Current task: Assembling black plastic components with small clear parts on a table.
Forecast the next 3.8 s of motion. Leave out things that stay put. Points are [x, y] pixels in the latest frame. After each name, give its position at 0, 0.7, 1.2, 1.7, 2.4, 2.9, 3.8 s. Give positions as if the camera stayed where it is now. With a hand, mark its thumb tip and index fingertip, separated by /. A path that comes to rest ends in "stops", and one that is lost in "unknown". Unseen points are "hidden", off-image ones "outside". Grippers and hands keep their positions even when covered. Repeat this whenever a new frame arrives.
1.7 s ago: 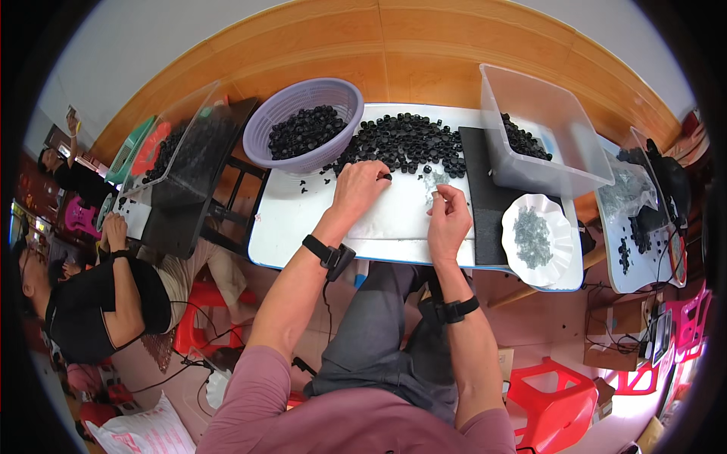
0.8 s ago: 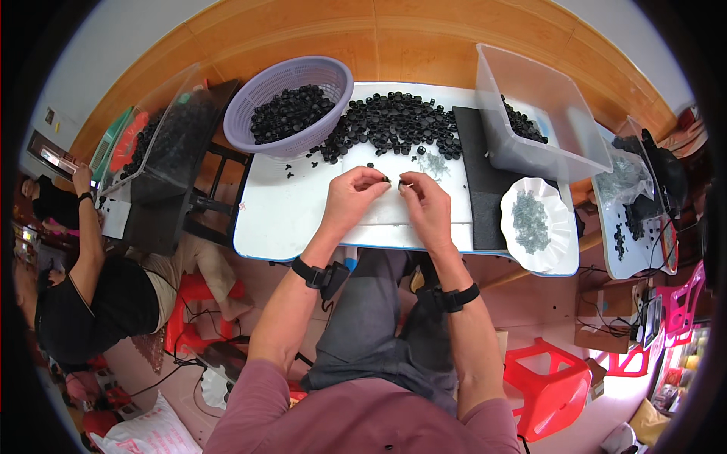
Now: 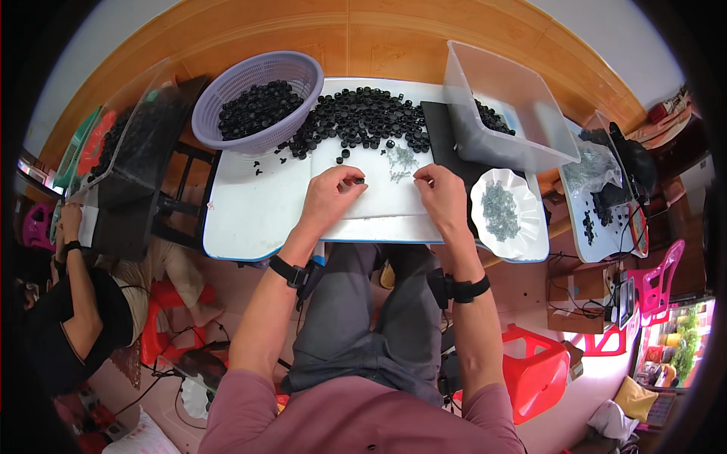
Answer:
small clear plastic part: hidden [405, 178] [370, 184] hidden hidden hidden hidden
left hand: [362, 187]/[359, 176] [365, 192]/[364, 181] [363, 192]/[365, 180] [364, 193]/[366, 184] [366, 191]/[365, 181] [366, 191]/[364, 181] [344, 163]/[335, 149]
right hand: [419, 180]/[419, 177] [408, 182]/[410, 172] [375, 188]/[374, 181] [372, 187]/[374, 183] [373, 188]/[374, 185] [375, 187]/[372, 180] [387, 179]/[386, 171]

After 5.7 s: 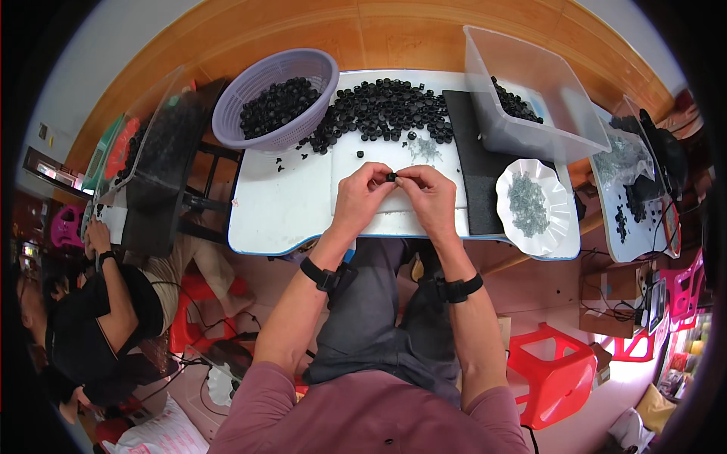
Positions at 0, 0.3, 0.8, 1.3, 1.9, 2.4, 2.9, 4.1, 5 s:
black plastic cap: [360, 154] [360, 154] [360, 154] [360, 154] [360, 154] [360, 154] [362, 154] [392, 166] [399, 175]
small clear plastic part: hidden hidden hidden hidden hidden hidden hidden [428, 165] [404, 174]
left hand: [394, 184]/[389, 172] [396, 185]/[389, 173] [393, 186]/[388, 175] [392, 181]/[391, 172] [393, 182]/[393, 174] [351, 134]/[347, 126] [357, 159]/[355, 145] [393, 173]/[391, 162] [400, 181]/[397, 171]
right hand: [401, 179]/[401, 173] [403, 180]/[400, 174] [400, 183]/[398, 177] [402, 184]/[397, 169] [422, 170]/[424, 159] [421, 171]/[420, 164] [430, 167]/[428, 161] [429, 169]/[435, 159] [407, 173]/[408, 169]

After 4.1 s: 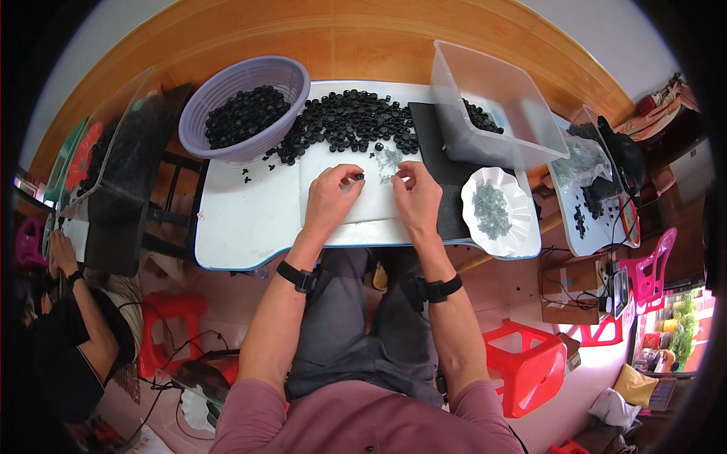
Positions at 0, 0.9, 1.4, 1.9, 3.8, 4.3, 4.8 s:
black plastic cap: hidden hidden hidden hidden [351, 161] [361, 182] [362, 183]
small clear plastic part: [394, 175] [371, 184] [372, 182] hidden hidden hidden hidden
small clear plastic part: hidden hidden hidden hidden [384, 173] [370, 180] [367, 182]
left hand: [361, 183]/[359, 172] [367, 191]/[364, 181] [365, 188]/[364, 178] [366, 186]/[363, 177] [352, 169]/[347, 156] [363, 190]/[359, 176] [364, 190]/[361, 175]
right hand: [395, 178]/[401, 169] [374, 183]/[375, 179] [378, 184]/[375, 177] [378, 184]/[376, 173] [385, 178]/[385, 170] [375, 185]/[374, 176] [372, 187]/[372, 180]

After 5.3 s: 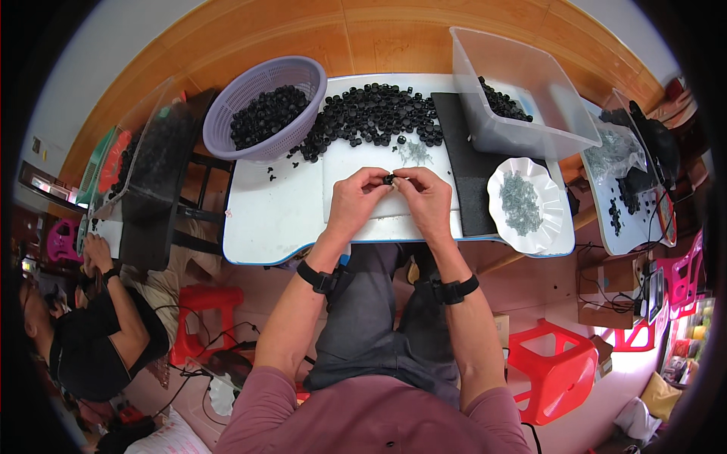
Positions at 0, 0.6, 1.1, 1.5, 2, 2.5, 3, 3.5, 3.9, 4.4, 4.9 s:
black plastic cap: hidden hidden hidden hidden hidden hidden hidden hidden hidden [349, 141] [367, 170]
left hand: [388, 188]/[385, 175] [389, 187]/[385, 175] [388, 187]/[385, 175] [387, 188]/[385, 176] [387, 187]/[386, 177] [382, 181]/[383, 171] [386, 182]/[384, 174] [387, 179]/[386, 172] [303, 101]/[304, 83] [354, 147]/[344, 140] [370, 178]/[363, 167]
right hand: [397, 181]/[397, 172] [396, 181]/[395, 175] [397, 182]/[395, 175] [398, 182]/[394, 176] [394, 184]/[391, 179] [398, 184]/[390, 172] [420, 171]/[422, 160] [424, 163]/[427, 161] [419, 163]/[422, 161] [419, 163]/[422, 161] [409, 176]/[415, 166]

